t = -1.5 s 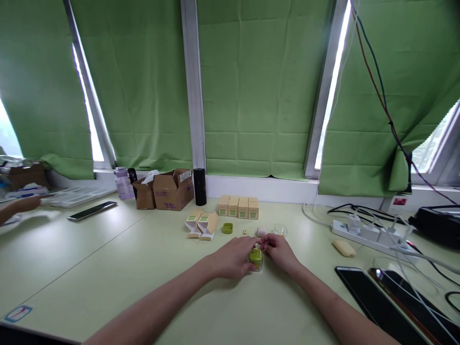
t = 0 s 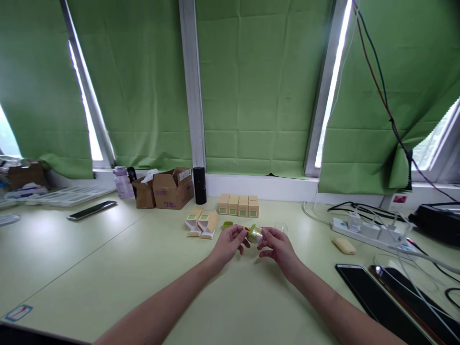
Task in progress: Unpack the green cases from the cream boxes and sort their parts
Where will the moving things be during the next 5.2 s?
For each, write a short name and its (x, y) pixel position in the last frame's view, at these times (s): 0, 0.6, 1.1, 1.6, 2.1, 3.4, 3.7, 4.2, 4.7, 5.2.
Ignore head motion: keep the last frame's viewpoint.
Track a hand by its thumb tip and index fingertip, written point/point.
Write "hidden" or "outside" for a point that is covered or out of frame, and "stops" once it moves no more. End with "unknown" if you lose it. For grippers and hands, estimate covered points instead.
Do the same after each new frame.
green case shell: (253, 234) (250, 233) (250, 232) (249, 238) (247, 236) (236, 227) stops
clear plastic cover: (257, 238) (257, 233) (258, 232) (255, 243) (255, 241) (295, 222) (294, 230) (293, 232) hidden hidden
left hand: (249, 230)/(249, 234) (250, 235)/(242, 234) (247, 233)/(244, 231) (245, 233)/(245, 234) (243, 229)/(243, 232) (233, 223)/(231, 228) stops
right hand: (261, 229)/(258, 233) (256, 241)/(260, 222) (257, 239)/(262, 220) (249, 247)/(253, 228) (250, 247)/(253, 229) (293, 225)/(295, 216) (299, 235)/(296, 225) (299, 235)/(292, 224) (277, 230)/(272, 220) (268, 233)/(265, 228)

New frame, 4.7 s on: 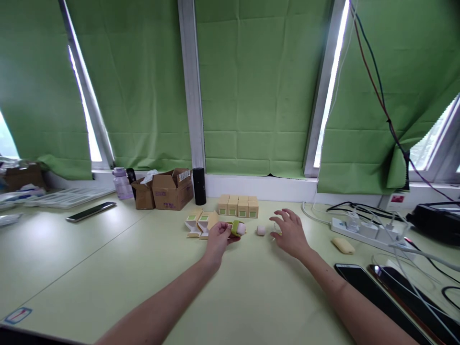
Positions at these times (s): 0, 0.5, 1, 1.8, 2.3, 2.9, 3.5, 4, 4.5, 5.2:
green case shell: (236, 228) (235, 228) (235, 228) (240, 234) (255, 220) (249, 222) (244, 232) stops
pale pink sponge insert: (241, 229) (241, 228) (241, 229) hidden hidden (256, 222) (249, 234) stops
left hand: (233, 223)/(231, 228) (233, 223)/(230, 228) (234, 223)/(230, 229) (240, 231)/(236, 234) (237, 224)/(237, 233) (236, 222)/(233, 220) (249, 236)/(250, 227) (250, 238)/(252, 229) (249, 239)/(253, 231) (247, 236)/(255, 232)
right hand: (276, 231)/(271, 220) (268, 234)/(265, 228) (270, 235)/(266, 228) (253, 238)/(241, 229) (260, 220)/(257, 218) (253, 224)/(252, 218) (254, 239)/(247, 226) (254, 240)/(245, 228) stops

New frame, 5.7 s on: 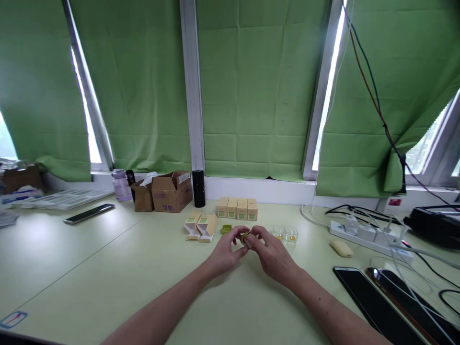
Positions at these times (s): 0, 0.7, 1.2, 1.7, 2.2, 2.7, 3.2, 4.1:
pale pink sponge insert: (247, 241) (247, 238) (254, 236) (249, 241) (249, 242) (247, 240) (252, 238) (271, 221)
left hand: (248, 248)/(250, 231) (241, 245)/(240, 236) (244, 247)/(246, 227) (247, 241)/(250, 231) (246, 244)/(251, 234) (243, 244)/(252, 237) (247, 249)/(249, 234) (244, 242)/(246, 231)
right hand: (257, 245)/(244, 237) (247, 244)/(250, 238) (256, 241)/(252, 232) (253, 244)/(246, 233) (253, 244)/(245, 236) (255, 245)/(243, 235) (256, 243)/(249, 234) (273, 220)/(268, 220)

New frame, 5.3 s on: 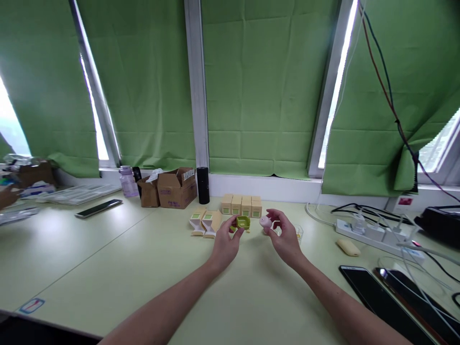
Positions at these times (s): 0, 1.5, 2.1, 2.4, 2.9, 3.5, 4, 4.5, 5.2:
green case shell: (243, 222) (245, 225) (252, 230) (254, 232) (256, 237) (258, 236) (260, 236) (259, 239) (259, 242)
left hand: (241, 227)/(239, 216) (246, 230)/(243, 221) (255, 235)/(250, 228) (253, 230)/(254, 238) (251, 227)/(257, 243) (252, 229)/(264, 248) (253, 239)/(253, 231) (251, 238)/(254, 240) (251, 241)/(253, 245)
right hand: (265, 226)/(266, 212) (261, 249)/(255, 246) (260, 251)/(253, 243) (262, 248)/(255, 235) (262, 246)/(256, 230) (261, 245)/(259, 229) (261, 245)/(260, 229) (260, 247)/(258, 231) (260, 250)/(256, 233)

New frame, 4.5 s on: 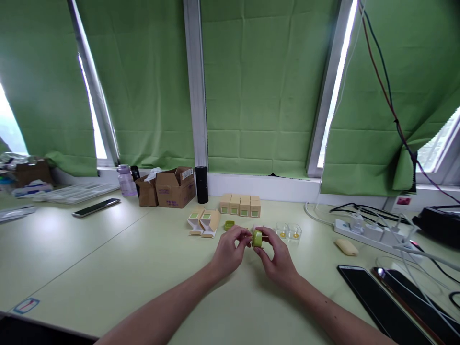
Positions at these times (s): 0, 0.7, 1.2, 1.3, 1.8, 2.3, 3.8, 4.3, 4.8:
left hand: (249, 238)/(252, 239) (249, 241)/(251, 245) (252, 241)/(252, 236) (252, 242)/(252, 231) (253, 245)/(253, 228) (254, 246)/(257, 230) (254, 250)/(259, 237) stops
right hand: (258, 247)/(256, 230) (258, 250)/(254, 232) (257, 247)/(254, 230) (257, 245)/(255, 229) (258, 244)/(259, 224) (263, 247)/(259, 229) (264, 242)/(260, 249) stops

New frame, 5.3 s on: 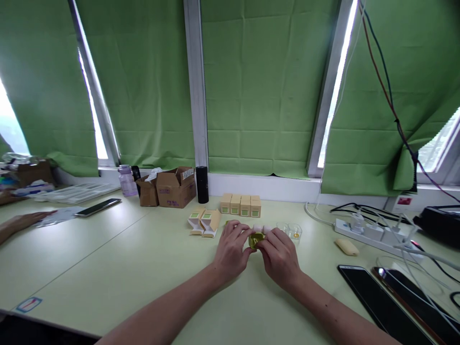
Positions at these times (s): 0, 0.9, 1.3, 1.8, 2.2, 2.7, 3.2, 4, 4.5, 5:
green case shell: (255, 241) (244, 227) (242, 225) (231, 220) (229, 218) (230, 216) (230, 214) (237, 213) (239, 223) (238, 225)
small gold ring fitting: hidden (254, 242) (257, 234) (258, 229) hidden hidden hidden (247, 228) stops
left hand: (252, 246)/(257, 233) (241, 234)/(243, 221) (240, 232)/(241, 219) (233, 225)/(229, 215) (230, 223)/(226, 213) (233, 221)/(228, 212) (227, 211)/(230, 216) (238, 216)/(237, 217) (239, 226)/(239, 229) (239, 231)/(242, 220)
right hand: (262, 242)/(258, 248) (261, 244)/(256, 250) (261, 237)/(259, 240) (259, 224)/(258, 228) (246, 227)/(243, 229) (245, 229)/(243, 229) (244, 230)/(242, 230) (241, 261)/(239, 263) stops

